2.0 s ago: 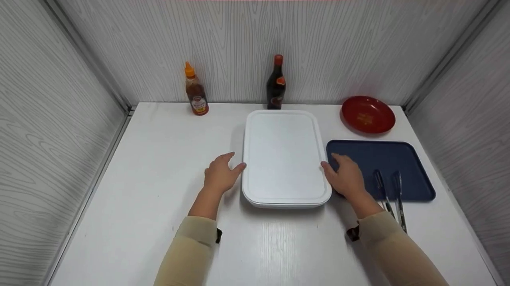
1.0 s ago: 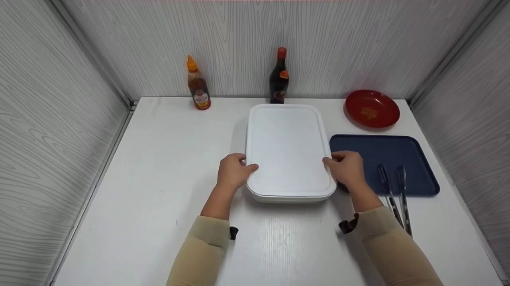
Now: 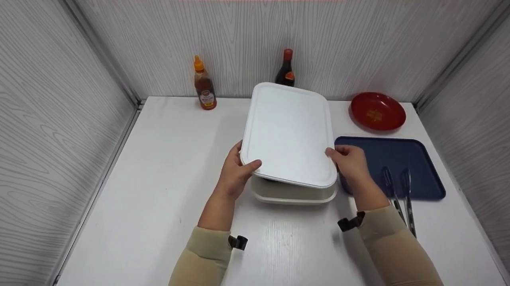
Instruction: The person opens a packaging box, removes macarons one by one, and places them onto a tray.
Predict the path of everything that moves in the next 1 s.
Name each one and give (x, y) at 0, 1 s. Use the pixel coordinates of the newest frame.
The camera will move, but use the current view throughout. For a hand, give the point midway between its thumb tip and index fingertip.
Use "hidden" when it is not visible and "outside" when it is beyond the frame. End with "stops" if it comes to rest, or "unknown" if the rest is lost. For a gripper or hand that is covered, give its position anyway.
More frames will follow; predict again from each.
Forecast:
white plastic box lid: (289, 133) (274, 134)
left hand: (252, 146) (235, 152)
right hand: (325, 146) (311, 142)

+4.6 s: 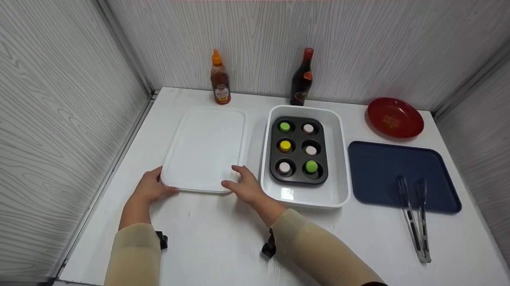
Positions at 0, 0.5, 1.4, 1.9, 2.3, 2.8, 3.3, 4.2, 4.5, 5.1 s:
metal tongs: (417, 216) (417, 216) (417, 216) (417, 216) (417, 216) (417, 216) (417, 214) (421, 209) (416, 201) (392, 173)
left hand: (170, 174) (166, 175) (229, 158) (268, 176) stops
right hand: (225, 170) (223, 173) (281, 129) (338, 130) (395, 151) (424, 202) (418, 221) (425, 220) (418, 212) (394, 186)

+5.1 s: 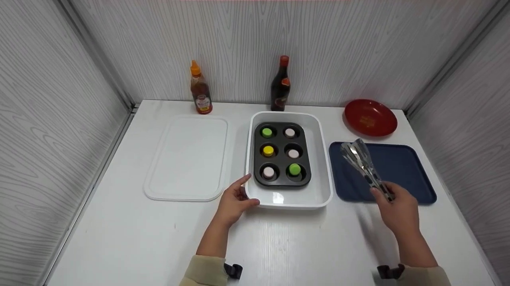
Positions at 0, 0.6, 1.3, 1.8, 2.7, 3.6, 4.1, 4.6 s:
metal tongs: (368, 169) (333, 160) (303, 162) (297, 171) (290, 175) stops
right hand: (373, 182) (339, 171) (312, 172) (306, 178) (302, 179) stops

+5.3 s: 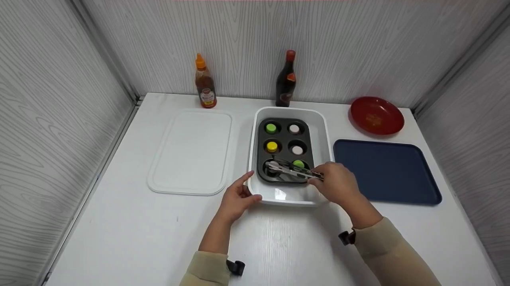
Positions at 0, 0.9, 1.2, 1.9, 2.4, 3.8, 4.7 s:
metal tongs: (295, 169) (321, 151) (336, 147) (362, 145) (365, 150) (364, 153) (329, 139)
pale pink macaron: (273, 164) (297, 140) (312, 133) (342, 132) (348, 141) (347, 147) (347, 146)
right hand: (306, 174) (333, 159) (347, 155) (371, 153) (374, 159) (372, 161) (340, 148)

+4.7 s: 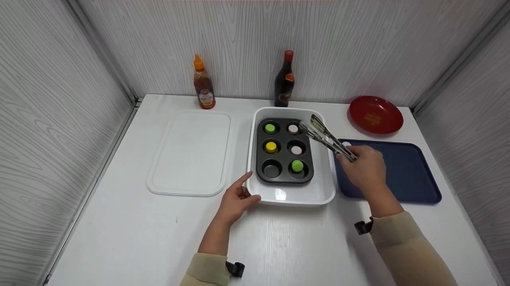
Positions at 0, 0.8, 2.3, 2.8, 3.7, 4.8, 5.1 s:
metal tongs: (328, 138) (296, 145) (286, 149) (289, 148) (331, 135) (398, 136) (404, 139)
yellow macaron: (270, 146) (270, 146) (270, 146) (270, 143) (309, 124) (377, 120) (385, 126)
right hand: (339, 147) (306, 152) (296, 157) (298, 153) (340, 143) (409, 144) (414, 149)

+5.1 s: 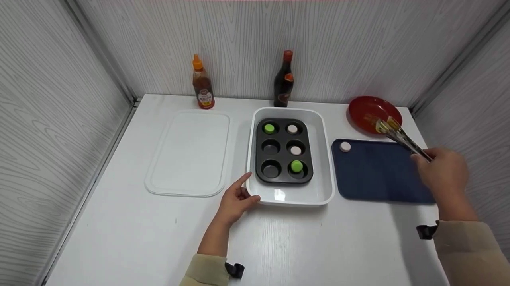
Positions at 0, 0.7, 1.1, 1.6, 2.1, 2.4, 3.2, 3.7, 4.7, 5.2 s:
metal tongs: (403, 140) (397, 151) (394, 154) (394, 156) (395, 149) (389, 144) (350, 122) (313, 123) (286, 128) (283, 128)
yellow macaron: (384, 126) (379, 140) (377, 147) stops
right hand: (414, 150) (406, 160) (403, 164) (402, 165) (405, 159) (398, 154) (356, 131) (322, 130) (295, 132) (292, 134)

